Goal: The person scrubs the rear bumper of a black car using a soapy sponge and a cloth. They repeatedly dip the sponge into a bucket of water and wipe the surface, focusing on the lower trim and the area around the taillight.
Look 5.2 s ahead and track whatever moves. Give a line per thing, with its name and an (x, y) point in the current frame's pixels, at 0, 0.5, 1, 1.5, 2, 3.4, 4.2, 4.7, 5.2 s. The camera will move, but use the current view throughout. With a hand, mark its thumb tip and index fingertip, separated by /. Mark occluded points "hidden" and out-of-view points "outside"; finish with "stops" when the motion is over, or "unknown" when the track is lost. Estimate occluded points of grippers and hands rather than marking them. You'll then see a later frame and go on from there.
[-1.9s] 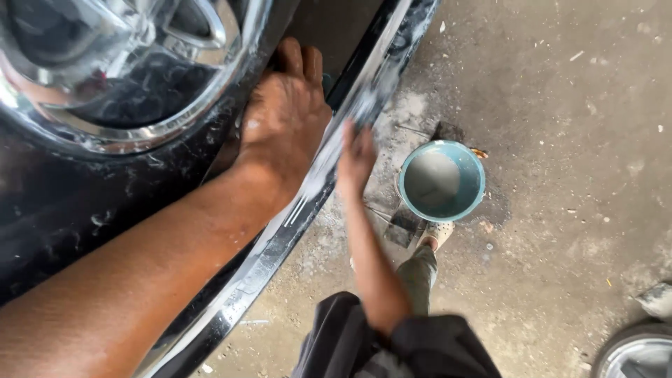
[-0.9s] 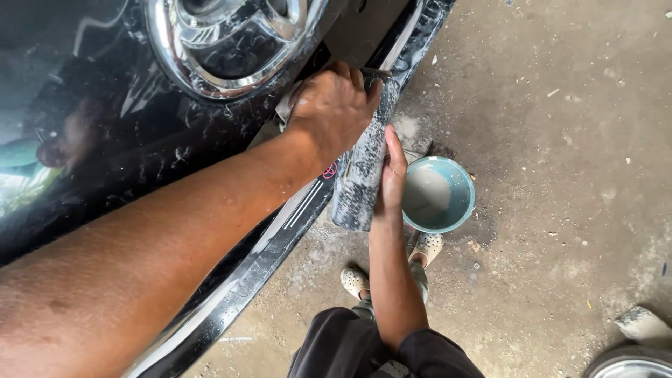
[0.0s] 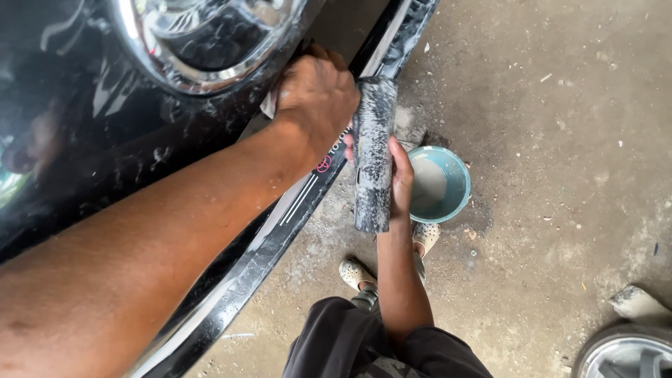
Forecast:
long black and grey sanding block: (374, 154) (322, 161) (307, 184) (317, 170) (352, 120) (338, 138) (353, 115) (344, 119) (321, 161)
left hand: (321, 130)/(329, 91) (295, 124)/(320, 66) (293, 109)/(308, 76) (284, 103)/(306, 71) (290, 81)/(300, 48) (271, 106)/(301, 67) (275, 109)/(286, 71) (276, 99)/(296, 49) (281, 104)/(308, 62)
right hand: (392, 135)/(363, 124) (328, 155)/(342, 152) (321, 162)/(328, 155) (331, 148)/(341, 137) (353, 112)/(358, 105) (342, 128)/(351, 118) (350, 106)/(359, 97) (344, 114)/(363, 99) (330, 136)/(352, 120)

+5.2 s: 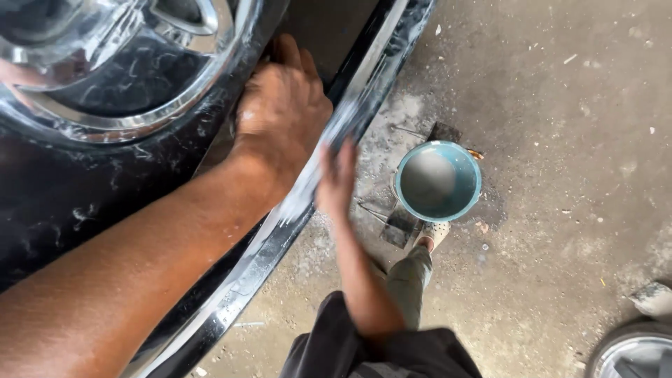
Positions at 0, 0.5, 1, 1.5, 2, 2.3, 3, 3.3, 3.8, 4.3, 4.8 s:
long black and grey sanding block: (317, 166) (310, 170) (325, 149) (345, 121) (339, 129) (343, 122) (305, 177) (308, 175) (291, 202) (290, 204) (303, 179)
wet grey cloth: hidden hidden hidden hidden hidden hidden hidden hidden (225, 99) (231, 114) hidden
left hand: (264, 115)/(293, 66) (263, 104)/(298, 42) (267, 111)/(291, 55) (253, 121)/(295, 48) (263, 112)/(297, 44) (256, 111)/(280, 61) (269, 112)/(296, 57) (262, 119)/(296, 56) (258, 113)/(280, 69) (259, 120)/(283, 72) (249, 128)/(279, 82)
right hand: (325, 141)/(351, 120) (319, 152)/(336, 133) (333, 129)/(344, 116) (343, 114)/(357, 102) (338, 123)/(353, 115) (341, 116)/(345, 111) (312, 159)/(326, 146) (320, 151)/(335, 131) (304, 180)/(322, 158) (306, 180)/(324, 160) (313, 159)/(334, 136)

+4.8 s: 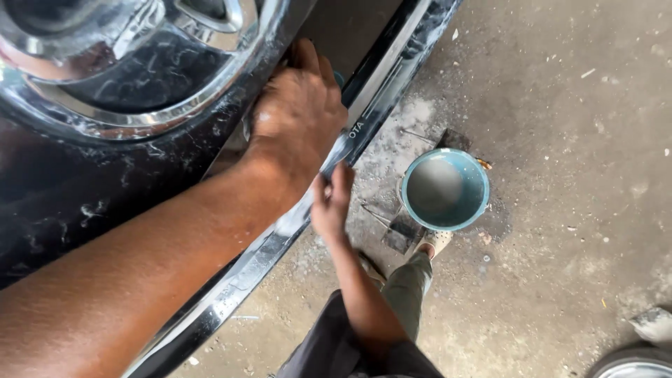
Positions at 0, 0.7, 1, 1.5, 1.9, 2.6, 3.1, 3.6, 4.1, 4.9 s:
long black and grey sanding block: (313, 186) (352, 133) (356, 130) (330, 161) (348, 139) (360, 133) (371, 117) (368, 111) (354, 129) (366, 119)
left hand: (265, 134)/(298, 91) (273, 126)/(315, 61) (286, 109)/(298, 62) (271, 99)/(314, 32) (284, 108)/(321, 53) (279, 110)/(328, 51) (287, 108)/(291, 87) (274, 107)/(291, 79) (277, 103)/(311, 62) (287, 111)/(321, 66)
right hand: (324, 166)/(347, 145) (353, 126)/(361, 116) (353, 126)/(360, 117) (337, 152)/(353, 140) (351, 131)/(364, 118) (360, 123)/(366, 118) (371, 106)/(373, 98) (370, 104)/(373, 98) (355, 128)/(369, 118) (364, 113)/(368, 109)

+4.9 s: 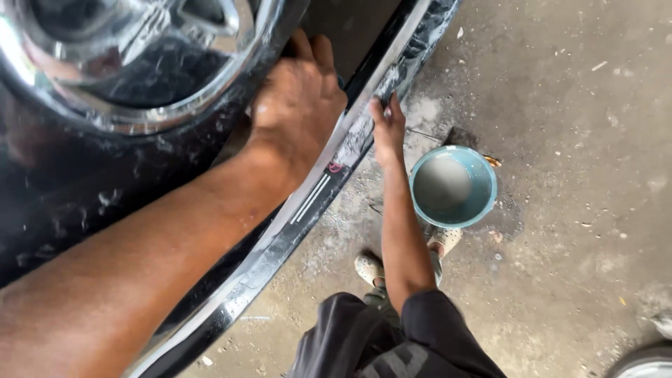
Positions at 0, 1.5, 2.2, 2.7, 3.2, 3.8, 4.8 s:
long black and grey sanding block: (366, 118) (409, 175) (324, 177) (356, 130) (365, 117) (308, 192) (354, 130)
left hand: (285, 112)/(317, 66) (279, 182)/(288, 152) (281, 118)/(316, 66) (280, 111)/(292, 80) (279, 106)/(284, 78) (267, 115)/(284, 60) (271, 118)/(301, 52)
right hand: (364, 112)/(369, 108) (414, 162)/(413, 154) (332, 155)/(351, 137) (355, 124)/(364, 115) (361, 112)/(370, 106) (319, 172)/(341, 147) (358, 116)/(378, 101)

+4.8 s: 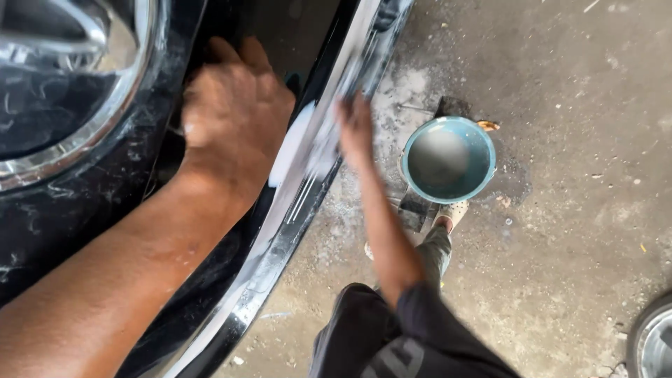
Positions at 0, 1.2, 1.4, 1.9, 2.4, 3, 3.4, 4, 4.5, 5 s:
long black and grey sanding block: (334, 121) (312, 168) (305, 184) (324, 132) (341, 104) (319, 131) (342, 100) (294, 192) (314, 163) (340, 114)
wet grey cloth: hidden hidden (200, 145) (196, 131) (192, 116) (178, 103) (179, 110) (177, 108) (192, 123) (190, 117)
left hand: (227, 128)/(246, 50) (232, 132)/(239, 92) (239, 125)/(234, 88) (243, 126)/(244, 60) (241, 122)/(263, 49) (235, 112)/(247, 54) (229, 125)/(243, 74) (226, 131)/(232, 76) (239, 132)/(248, 67) (245, 130)/(257, 59)
right hand: (335, 106)/(355, 85) (312, 159)/(333, 136) (310, 161)/(331, 136) (324, 122)/(346, 99) (337, 98)/(362, 79) (322, 124)/(334, 102) (340, 96)/(359, 78) (304, 164)/(323, 134) (322, 138)/(342, 118) (337, 103)/(348, 94)

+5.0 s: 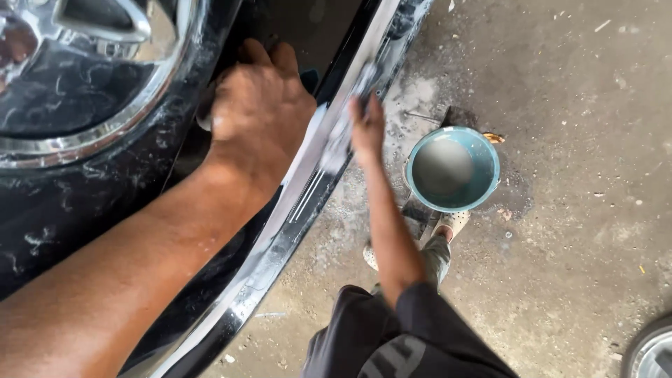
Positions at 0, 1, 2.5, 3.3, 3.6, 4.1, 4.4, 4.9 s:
long black and grey sanding block: (349, 118) (339, 129) (537, 203) (534, 222) (532, 220) (414, 166) (314, 180) (304, 202)
wet grey cloth: (207, 110) (195, 115) hidden hidden (455, 169) (382, 95) (258, 65) (282, 33)
left hand: (259, 126)/(275, 58) (248, 132)/(254, 94) unknown
right hand: (347, 106)/(358, 98) (340, 123)/(358, 104) (541, 190)/(538, 177) (541, 206)/(540, 194) (539, 203)/(536, 190) (422, 148)/(424, 132) (321, 164)/(342, 143) (316, 176)/(334, 154)

